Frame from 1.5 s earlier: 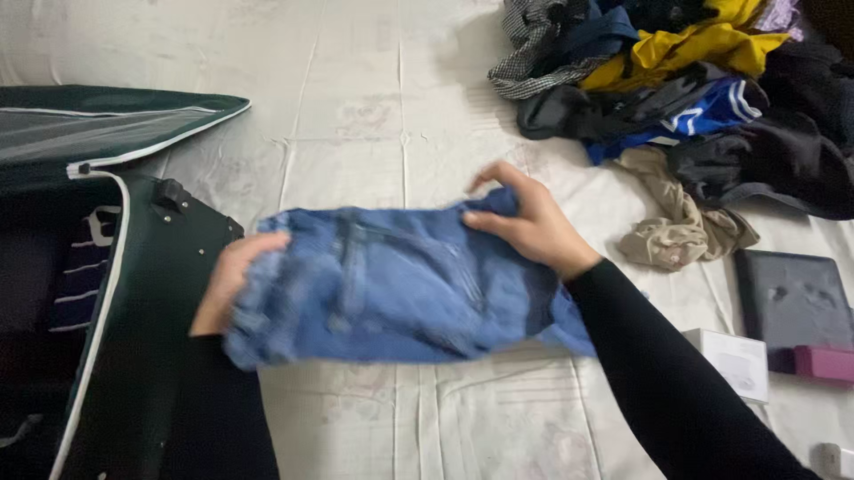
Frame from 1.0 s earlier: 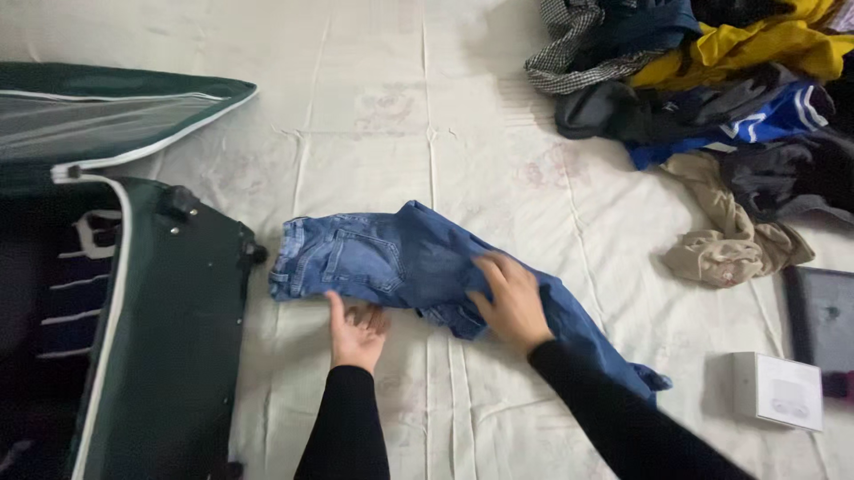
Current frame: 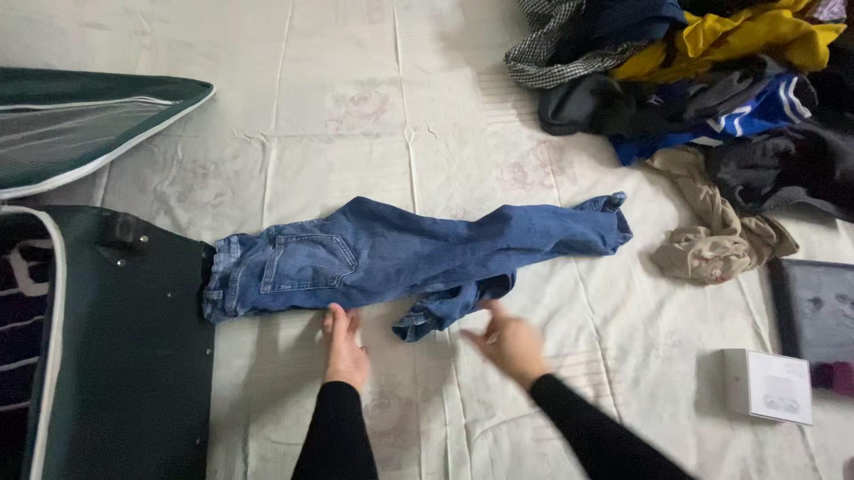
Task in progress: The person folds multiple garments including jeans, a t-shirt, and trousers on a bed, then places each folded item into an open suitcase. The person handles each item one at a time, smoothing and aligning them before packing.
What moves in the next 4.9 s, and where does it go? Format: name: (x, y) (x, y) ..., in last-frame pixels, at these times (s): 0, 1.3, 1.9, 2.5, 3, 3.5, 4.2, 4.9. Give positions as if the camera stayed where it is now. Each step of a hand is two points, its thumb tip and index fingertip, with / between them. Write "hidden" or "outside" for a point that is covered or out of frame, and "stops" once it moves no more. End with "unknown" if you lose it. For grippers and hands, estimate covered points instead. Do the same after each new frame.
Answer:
blue denim jeans: (420, 253) (425, 264) (442, 275) (440, 315) (444, 312) (466, 311) (435, 314) (432, 300)
left hand: (328, 309)/(338, 305) (348, 293)/(347, 291) (345, 297)/(327, 290) (335, 361)/(324, 335) (338, 336)/(341, 333) (480, 347)/(455, 293) (256, 244)/(230, 244) (368, 272)/(366, 231)
right hand: (466, 328)/(483, 302) (595, 391)/(592, 336) (635, 282)/(630, 279) (701, 310)/(696, 299) (716, 290)/(707, 294) (690, 318)/(690, 299) (680, 309)/(696, 299) (690, 280)/(715, 276)

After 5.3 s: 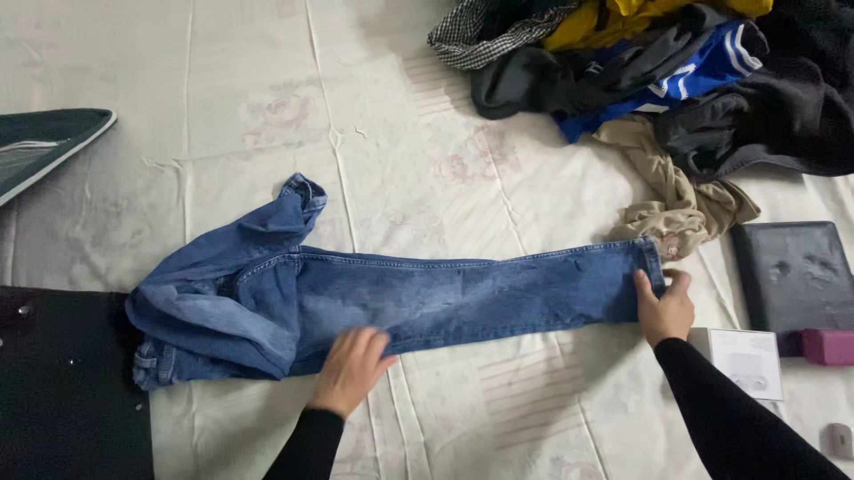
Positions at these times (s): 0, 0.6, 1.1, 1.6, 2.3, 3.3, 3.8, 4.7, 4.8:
blue denim jeans: (380, 297) (392, 339) (383, 322) (383, 330) (384, 326) (386, 327) (370, 328) (361, 328) (348, 333)
left hand: (393, 358)/(382, 335) (349, 407)/(356, 384) (347, 308)/(333, 265) (435, 338)/(408, 298) (447, 371)/(397, 282) (441, 372)/(392, 281) (449, 370)/(394, 283) (170, 264)/(170, 259) (206, 271)/(199, 261)
right hand: (639, 272)/(668, 273) (657, 297)/(657, 295) (665, 323)/(646, 290) (609, 275)/(600, 264) (585, 283)/(578, 265) (480, 356)/(469, 322) (571, 334)/(587, 282) (378, 332)/(384, 301) (376, 322)/(387, 290)

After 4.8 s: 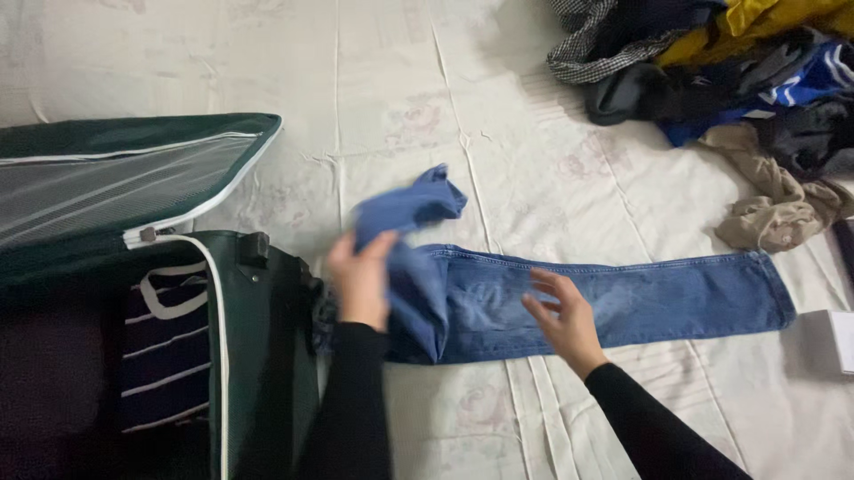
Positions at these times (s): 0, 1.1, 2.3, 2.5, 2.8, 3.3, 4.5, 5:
blue denim jeans: (514, 300) (530, 300) (507, 308) (508, 311) (510, 310) (530, 312) (540, 309) (533, 311)
left hand: (394, 241)/(380, 235) (375, 324)/(387, 329) (410, 328)/(401, 329) (413, 330)/(402, 334) (405, 339)/(397, 347) (424, 329)/(428, 372) (556, 301)/(542, 291) (548, 345)/(531, 280)
right hand: (531, 294)/(536, 267) (710, 261)/(715, 280) (774, 292)/(800, 294) (764, 292)/(776, 294) (796, 261)/(796, 265) (792, 276)/(784, 285) (787, 271)/(778, 286) (773, 300)/(786, 303)

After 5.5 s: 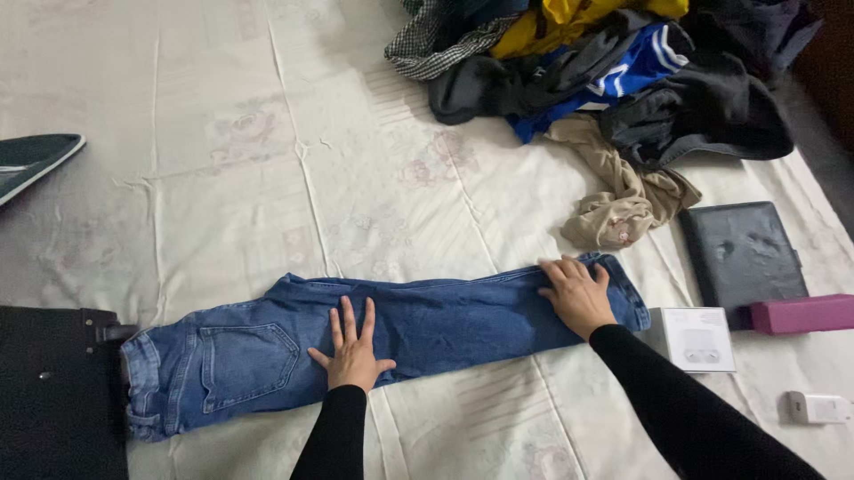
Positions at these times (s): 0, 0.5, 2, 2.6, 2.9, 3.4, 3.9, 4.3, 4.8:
blue denim jeans: (384, 329) (386, 333) (391, 340) (380, 346) (440, 328) (444, 326) (438, 328) (438, 330) (404, 335)
left hand: (394, 367)/(371, 299) (413, 377)/(369, 301) (195, 396)/(156, 417) (175, 396)/(159, 392) (325, 386)/(269, 349) (408, 355)/(372, 327) (406, 357)/(367, 332) (489, 342)/(465, 293) (512, 337)/(481, 301)
right hand: (544, 288)/(545, 262) (553, 280)/(546, 253) (283, 308)/(260, 257) (309, 368)/(277, 332) (330, 378)/(312, 354) (400, 427)/(396, 415) (554, 312)/(553, 277) (578, 307)/(618, 268) (472, 313)/(481, 299)

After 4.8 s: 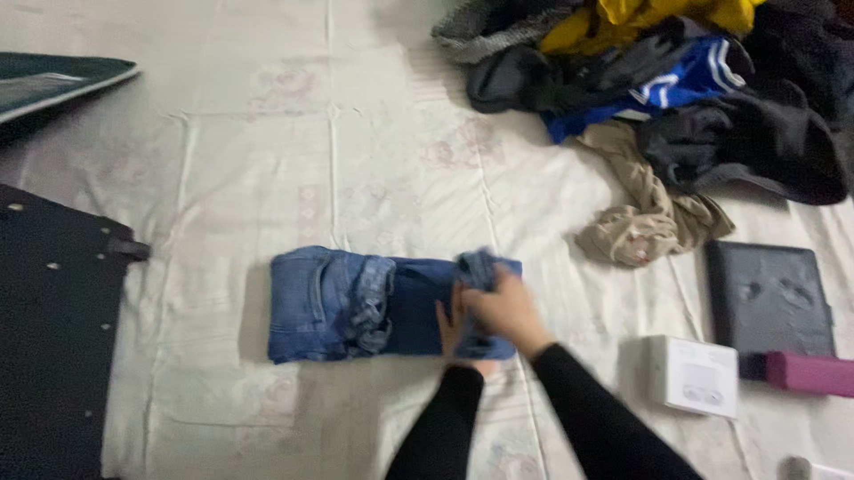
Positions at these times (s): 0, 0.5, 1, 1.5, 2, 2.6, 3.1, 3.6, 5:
blue denim jeans: (400, 304) (395, 291) (384, 301) (285, 286) (268, 303) (295, 298) (303, 298) (193, 348) outside
left hand: (510, 330)/(485, 288) (457, 358)/(459, 330) (428, 300)/(420, 262) (364, 303)/(361, 286) (244, 310)/(252, 314) (320, 273)/(316, 300) (317, 276)/(310, 290) (156, 300)/(214, 325) outside
right hand: (470, 294)/(484, 283) (425, 298)/(436, 283) (479, 298)/(489, 295) (272, 276)/(289, 265) (286, 308)/(285, 297) (309, 307)/(318, 261) (322, 309)/(340, 251) (326, 304)/(334, 292) outside

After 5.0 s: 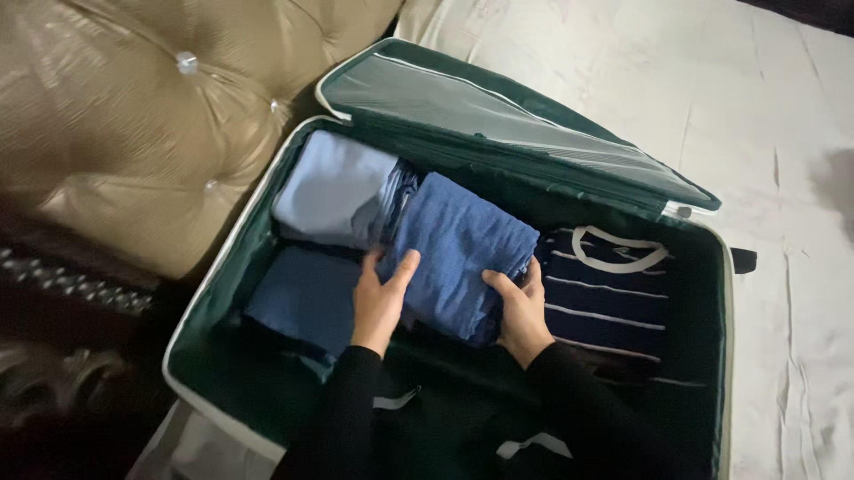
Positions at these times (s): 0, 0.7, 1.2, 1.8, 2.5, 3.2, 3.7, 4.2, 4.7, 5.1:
blue denim jeans: (456, 256) (437, 242) (421, 239) (421, 239) (421, 239) (421, 239) (421, 239) (421, 239) (421, 239) hidden
beige t-shirt: outside outside outside outside outside outside outside outside (792, 469) (772, 465)
left hand: (410, 257)/(385, 252) (390, 233)/(382, 249) (377, 243)/(350, 244) (799, 394)/(790, 377) outside outside outside (743, 448)/(718, 419) (716, 424)/(708, 392) (787, 458)/(744, 436)
right hand: (488, 276)/(516, 248) (464, 249)/(487, 235) (477, 251)/(508, 233) (762, 383)/(769, 358) outside outside outside outside outside outside/(852, 462)

